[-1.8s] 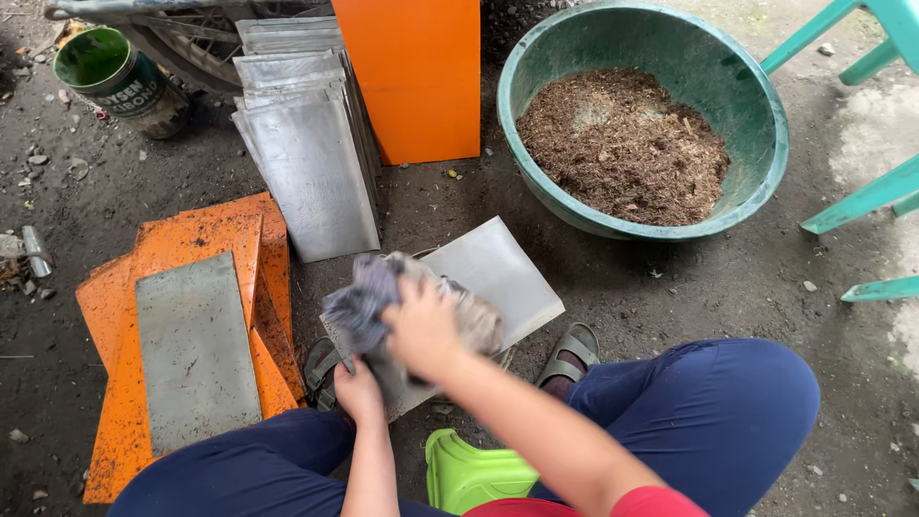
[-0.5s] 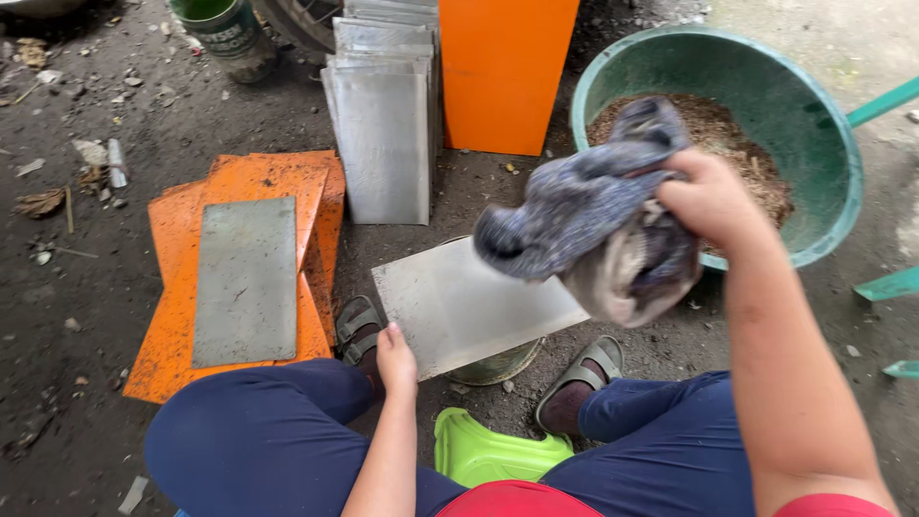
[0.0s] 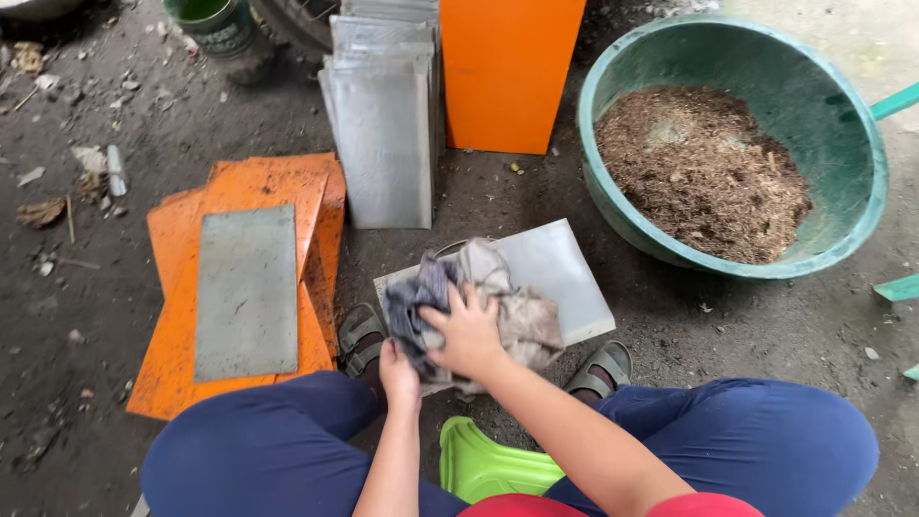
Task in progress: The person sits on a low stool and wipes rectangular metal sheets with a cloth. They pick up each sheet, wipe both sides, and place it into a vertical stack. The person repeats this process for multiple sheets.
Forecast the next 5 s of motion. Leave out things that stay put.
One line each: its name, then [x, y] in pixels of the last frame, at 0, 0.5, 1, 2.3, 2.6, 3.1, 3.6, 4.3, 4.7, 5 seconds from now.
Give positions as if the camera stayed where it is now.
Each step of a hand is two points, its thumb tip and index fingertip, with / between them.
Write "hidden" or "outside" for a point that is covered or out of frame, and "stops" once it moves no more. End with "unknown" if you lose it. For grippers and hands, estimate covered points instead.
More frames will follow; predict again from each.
rectangular silver metal sheet: [495, 303] [484, 299] [492, 299] [452, 312] [479, 308] [483, 315] [477, 319] [484, 301] [491, 308] [487, 317]
gray and beige cloth rag: [467, 313] [674, 276] [652, 277] [533, 260] [455, 301] [646, 235] [506, 297] [662, 205] [444, 282] [556, 234]
left hand: [399, 338]/[405, 331] [402, 342]/[412, 342] [500, 295]/[502, 283] [356, 309]/[364, 324] [375, 323]/[370, 329] [382, 324]/[377, 334] [378, 331]/[371, 339] [387, 314]/[384, 326] [388, 324]/[383, 332] [389, 323]/[386, 332]
right hand: [435, 354]/[428, 307] [670, 259]/[700, 232] [662, 266]/[695, 245] [507, 298]/[507, 252] [429, 328]/[420, 301] [626, 228]/[628, 202] [464, 335]/[454, 314] [655, 211]/[676, 178] [420, 325]/[414, 286] [527, 255]/[538, 219]

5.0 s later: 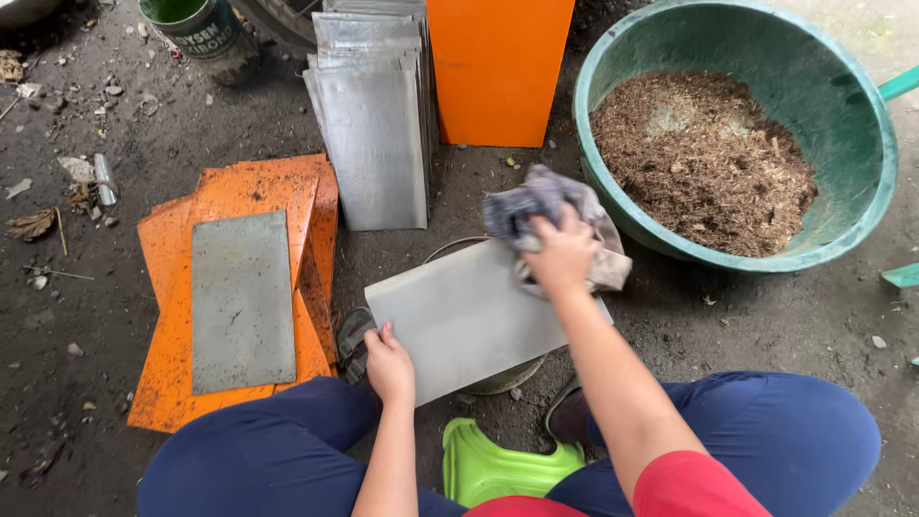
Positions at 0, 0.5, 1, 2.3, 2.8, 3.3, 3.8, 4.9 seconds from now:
rectangular silver metal sheet: [485, 316] [477, 291] [503, 299] [502, 298] [484, 301] [501, 301] [498, 306] [493, 302]
gray and beige cloth rag: [553, 230] [709, 248] [758, 250] [790, 234] [526, 238] [477, 277] [678, 237] [700, 270]
left hand: [387, 325]/[384, 334] [377, 273]/[380, 271] [452, 372]/[463, 361] [513, 217]/[503, 209] [399, 320]/[401, 319] [401, 325]/[407, 321] [399, 324]/[405, 328] [411, 318]/[406, 325]
right hand: [524, 253]/[534, 216] [720, 233]/[747, 211] [777, 246]/[802, 228] [774, 220]/[817, 197] [545, 279]/[552, 236] [453, 299]/[456, 282] [654, 225]/[678, 202] [687, 265]/[713, 245]

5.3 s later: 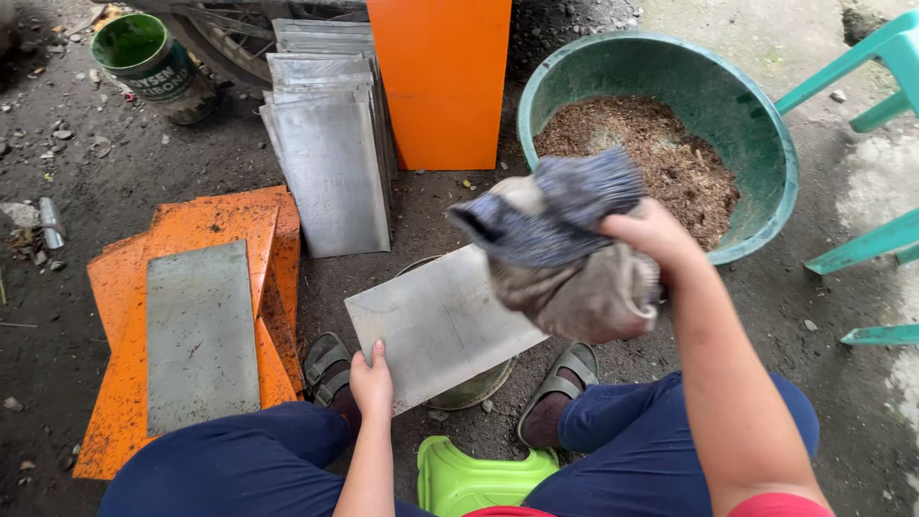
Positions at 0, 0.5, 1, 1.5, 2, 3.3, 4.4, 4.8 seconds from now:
rectangular silver metal sheet: [459, 319] [464, 317] [449, 329] [447, 324] [445, 316] [451, 352] stops
gray and beige cloth rag: [563, 244] [427, 324] [531, 240] [489, 313] [646, 254] [401, 327] [404, 361] [620, 295]
left hand: [378, 337]/[378, 347] [375, 353]/[373, 345] [374, 352]/[374, 360] [368, 356]/[368, 366] [522, 312]/[530, 290] [344, 349]/[341, 359] stops
right hand: [600, 229]/[593, 221] [408, 366]/[409, 307] [505, 256]/[520, 220] [479, 348]/[485, 301] [643, 257]/[687, 228] [400, 367]/[394, 309] [405, 385]/[377, 348] [602, 299]/[618, 269]

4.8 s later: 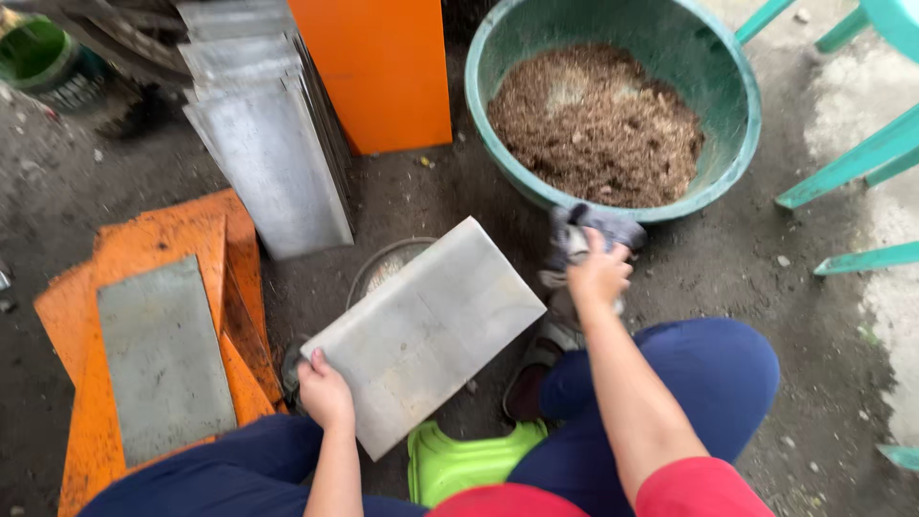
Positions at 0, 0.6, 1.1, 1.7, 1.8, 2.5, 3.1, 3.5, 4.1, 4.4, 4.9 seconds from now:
rectangular silver metal sheet: [422, 335] [435, 318] [430, 306] [435, 266] [434, 263] [420, 279] [425, 277] [399, 286] [428, 226] [452, 210] [424, 252]
gray and beige cloth rag: [589, 256] [415, 267] [564, 232] [321, 254] [330, 258] [498, 91] [549, 165] [538, 179] [572, 121] [550, 73] [432, 134]
left hand: [313, 348]/[318, 359] [332, 345]/[334, 346] [332, 325]/[341, 334] [311, 316]/[314, 311] [308, 318]/[312, 313] [307, 322]/[307, 320] [314, 323]/[315, 320] [283, 338]/[288, 334] [325, 312]/[326, 299] [390, 282]/[402, 272] [363, 211]/[309, 157]
right hand: [571, 261]/[584, 229] [409, 297]/[393, 267] [556, 227]/[562, 197] [355, 307]/[338, 237] [345, 298]/[324, 249] [513, 161]/[512, 95] [543, 192]/[550, 147] [550, 193]/[548, 166] [573, 157]/[569, 114] [584, 114]/[579, 28] [471, 172]/[465, 78]

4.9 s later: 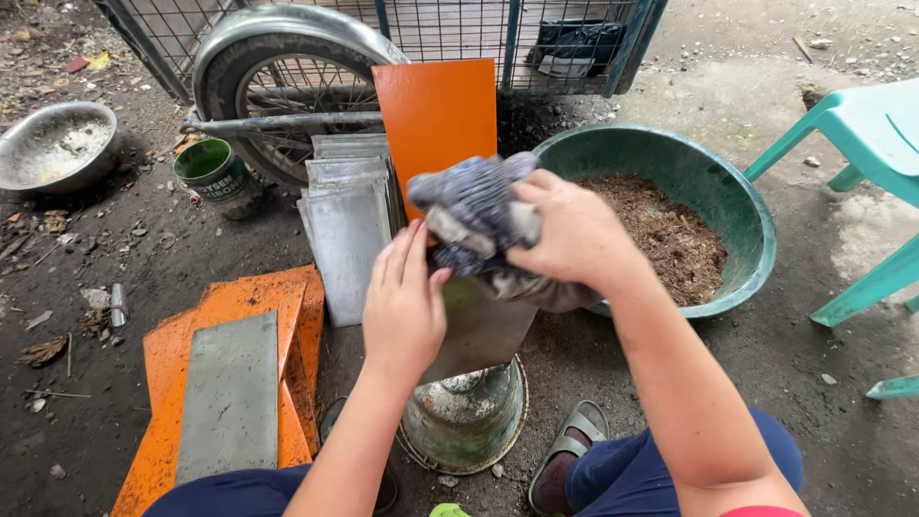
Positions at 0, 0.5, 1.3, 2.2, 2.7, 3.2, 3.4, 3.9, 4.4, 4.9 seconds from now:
rectangular silver metal sheet: [474, 313] [438, 318] [427, 316] [369, 354] [395, 352] [406, 371] [410, 370] [424, 365] [416, 358] [411, 367]
gray and beige cloth rag: [488, 227] [576, 225] [501, 353] [511, 275] [592, 276] [536, 318] [538, 324] [606, 264] [587, 285] [536, 350]
left hand: [432, 277]/[402, 236] [404, 278]/[385, 263] [433, 287]/[415, 273] [279, 362]/[267, 365] [293, 370]/[286, 375] [318, 393]/[313, 392] [322, 389]/[317, 388] [332, 388]/[330, 393] [321, 387]/[319, 384] [317, 390]/[316, 390]
right hand: [515, 255]/[515, 193] [577, 247]/[586, 191] [498, 365]/[512, 336] [514, 305]/[526, 268] [602, 290]/[616, 269] [539, 323]/[546, 310] [545, 326]/[552, 314] [610, 282]/[613, 271] [603, 279]/[602, 265] [525, 354]/[542, 323]

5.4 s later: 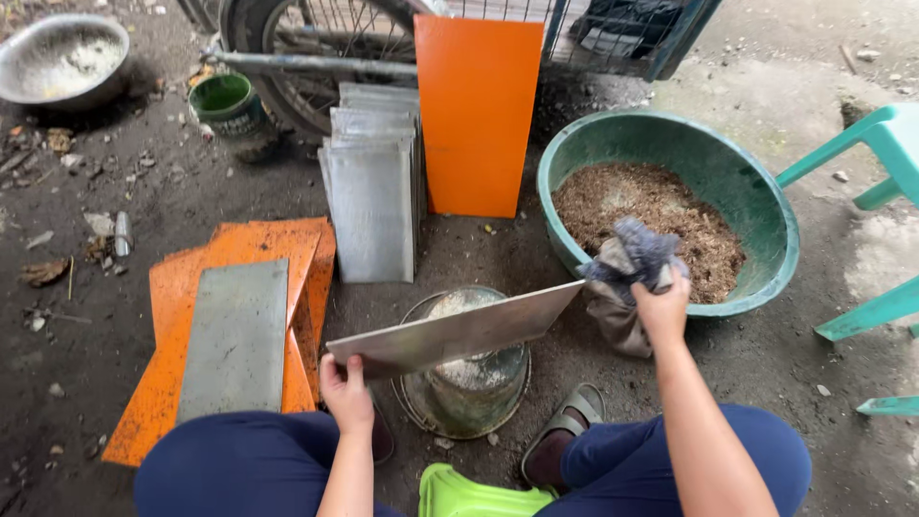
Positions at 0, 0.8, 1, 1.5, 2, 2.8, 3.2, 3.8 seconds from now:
rectangular silver metal sheet: [457, 330] [467, 338] [460, 338] [465, 336] [457, 333] [465, 331] [475, 339] [475, 341]
gray and beige cloth rag: [629, 283] [425, 337] [428, 316] [439, 362] [646, 304] [622, 312] [627, 309] [637, 290]
left hand: [352, 347]/[350, 349] [386, 361]/[385, 367] [378, 364]/[376, 371] [385, 356]/[379, 355] [372, 336]/[383, 347] [435, 422]/[441, 411] [414, 389]/[417, 387] [409, 377]/[393, 387]
right hand: [630, 281]/[661, 258] [427, 364]/[427, 339] [436, 337]/[431, 314] [451, 389]/[443, 362] [629, 317]/[658, 291] [626, 304]/[653, 294] [629, 304]/[649, 288] [633, 289]/[657, 276]

